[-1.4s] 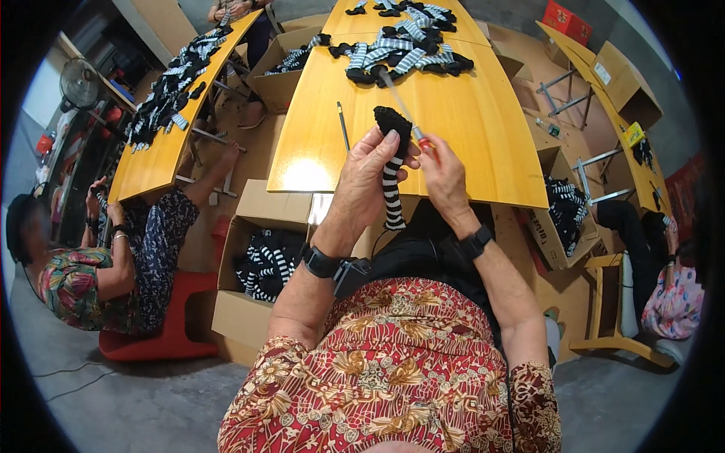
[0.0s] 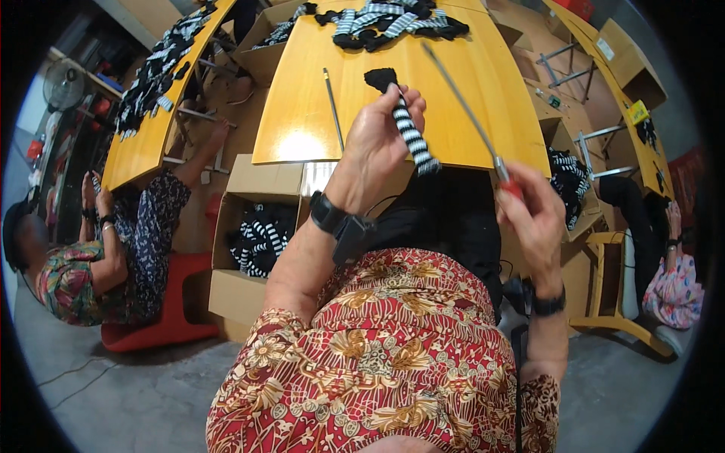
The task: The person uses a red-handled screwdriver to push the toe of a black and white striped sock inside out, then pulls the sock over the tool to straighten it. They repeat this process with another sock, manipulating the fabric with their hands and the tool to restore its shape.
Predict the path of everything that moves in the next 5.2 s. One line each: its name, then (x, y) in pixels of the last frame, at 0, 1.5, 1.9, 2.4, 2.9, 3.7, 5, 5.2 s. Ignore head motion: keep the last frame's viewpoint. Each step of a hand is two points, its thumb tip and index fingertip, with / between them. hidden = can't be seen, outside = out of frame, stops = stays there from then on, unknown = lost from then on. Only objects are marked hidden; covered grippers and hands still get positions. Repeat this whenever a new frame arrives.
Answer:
black and white striped sock: (403, 120) (462, 113) (461, 145) (478, 148) (477, 150) (469, 136) (457, 112) (459, 103)
red-handled screwdriver: (506, 182) (492, 205) (500, 242) (506, 245) (503, 242) (502, 223) (499, 216) (490, 210)
left hand: (389, 84)/(405, 90) (482, 125)/(490, 120) (430, 100)/(438, 78) (450, 109)/(447, 99) (457, 107)/(458, 92) (440, 107)/(437, 99) (421, 79)/(422, 78) (433, 81)/(431, 90)
right hand: (506, 196)/(505, 167) (489, 205)/(490, 190) (513, 231)/(499, 217) (518, 238)/(507, 219) (507, 238)/(500, 219) (495, 227)/(494, 204) (512, 210)/(498, 197) (499, 203)/(488, 191)

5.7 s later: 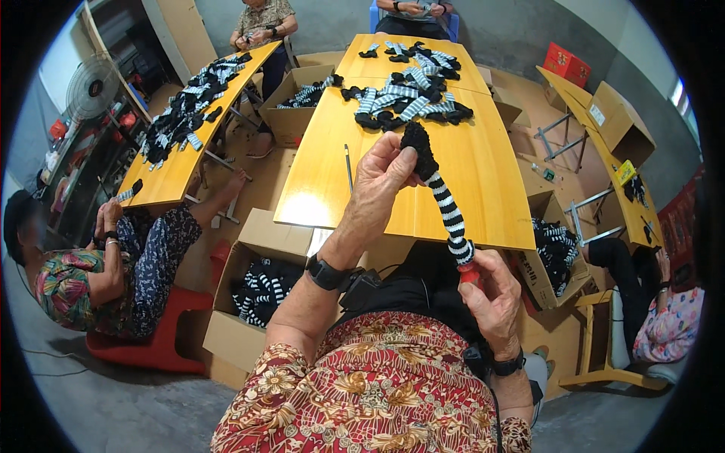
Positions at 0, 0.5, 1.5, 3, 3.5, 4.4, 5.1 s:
black and white striped sock: (437, 186) (438, 188) (452, 195) (452, 196) (443, 196) (442, 186) (445, 192)
left hand: (411, 151)/(417, 148) (414, 160)/(418, 159) (405, 157)/(421, 155) (436, 172)/(437, 169) (426, 173)/(434, 171) (396, 154)/(403, 139) (422, 164)/(423, 159)
right hand: (466, 285)/(472, 254) (461, 283)/(471, 254) (484, 280)/(481, 254) (465, 283)/(476, 258) (470, 279)/(473, 251) (473, 286)/(475, 261) (470, 286)/(476, 264)

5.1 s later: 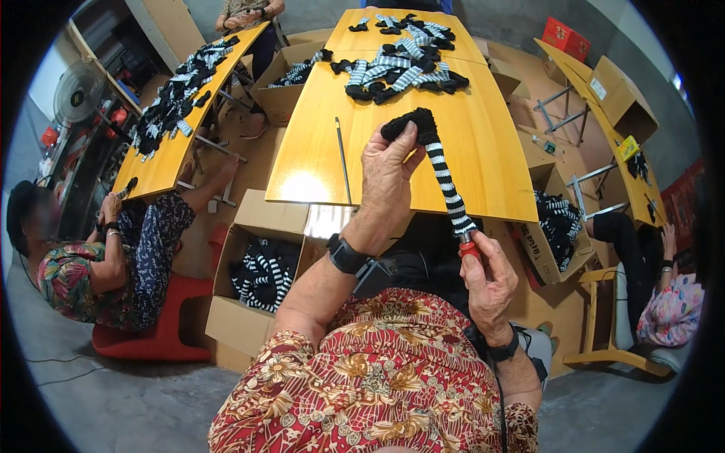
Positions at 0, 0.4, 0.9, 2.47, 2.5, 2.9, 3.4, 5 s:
black and white striped sock: (437, 156) (453, 158) (450, 158) (446, 151) (444, 151) (445, 159) (434, 183) (454, 172)
red-handled screwdriver: (468, 248) (495, 243) (479, 247) (477, 245) (478, 245) (484, 246) (483, 267) (478, 257)
left hand: (411, 128)/(412, 122) (418, 123)/(423, 126) (429, 140)/(434, 137) (416, 128)/(421, 122) (416, 130)/(421, 123) (428, 141)/(430, 141) (411, 162)/(414, 130) (432, 138)/(434, 137)
right hand: (468, 258)/(474, 234) (491, 250)/(499, 225) (479, 258)/(482, 231) (479, 258)/(483, 232) (479, 258)/(482, 232) (480, 259)/(483, 236) (495, 268)/(485, 245) (481, 268)/(483, 240)

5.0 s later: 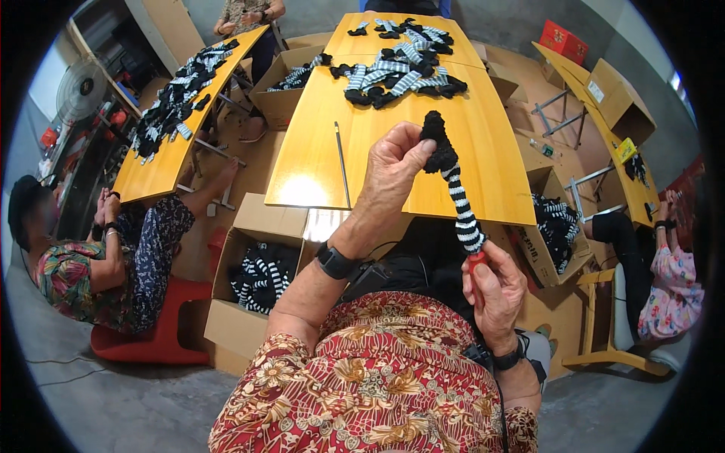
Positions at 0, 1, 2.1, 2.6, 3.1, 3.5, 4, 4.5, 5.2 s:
black and white striped sock: (452, 176) (445, 177) (440, 180) (439, 184) (437, 192) (433, 188) (441, 189) (446, 192) (467, 178)
red-handled screwdriver: (476, 259) (471, 251) (474, 260) (472, 264) (481, 271) (477, 269) (487, 267) (498, 266) (494, 260)
left hand: (430, 142)/(432, 141) (424, 149)/(428, 145) (406, 151)/(412, 140) (413, 160)/(413, 159) (415, 163)/(420, 154) (412, 161)/(417, 158) (420, 164)/(424, 172) (425, 169)/(424, 184) (421, 172)/(428, 175)

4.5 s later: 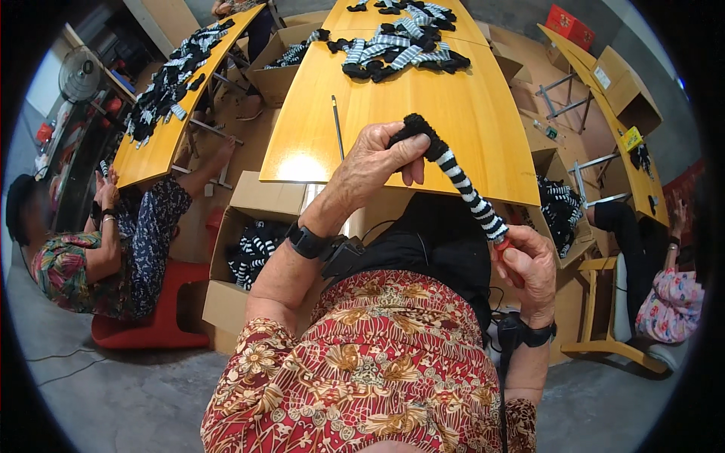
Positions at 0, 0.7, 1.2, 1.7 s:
black and white striped sock: (450, 165) (471, 151) (464, 162) (458, 170)
left hand: (427, 140)/(426, 157) (423, 144)/(430, 148) (434, 122)/(439, 113) (449, 141)/(446, 141)

